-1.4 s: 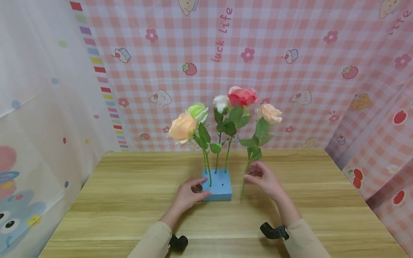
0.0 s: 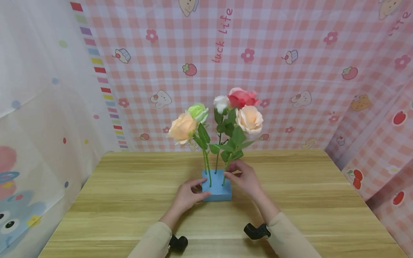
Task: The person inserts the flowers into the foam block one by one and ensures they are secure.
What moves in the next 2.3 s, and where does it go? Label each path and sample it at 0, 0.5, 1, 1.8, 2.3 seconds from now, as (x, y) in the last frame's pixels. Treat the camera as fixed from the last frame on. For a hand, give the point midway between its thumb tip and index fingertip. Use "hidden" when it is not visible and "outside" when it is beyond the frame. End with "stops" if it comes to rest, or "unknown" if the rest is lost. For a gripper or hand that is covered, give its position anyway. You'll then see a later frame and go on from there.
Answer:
pale peach rose with leafy stem: (237, 143) (234, 145) (232, 148) (232, 151) hidden

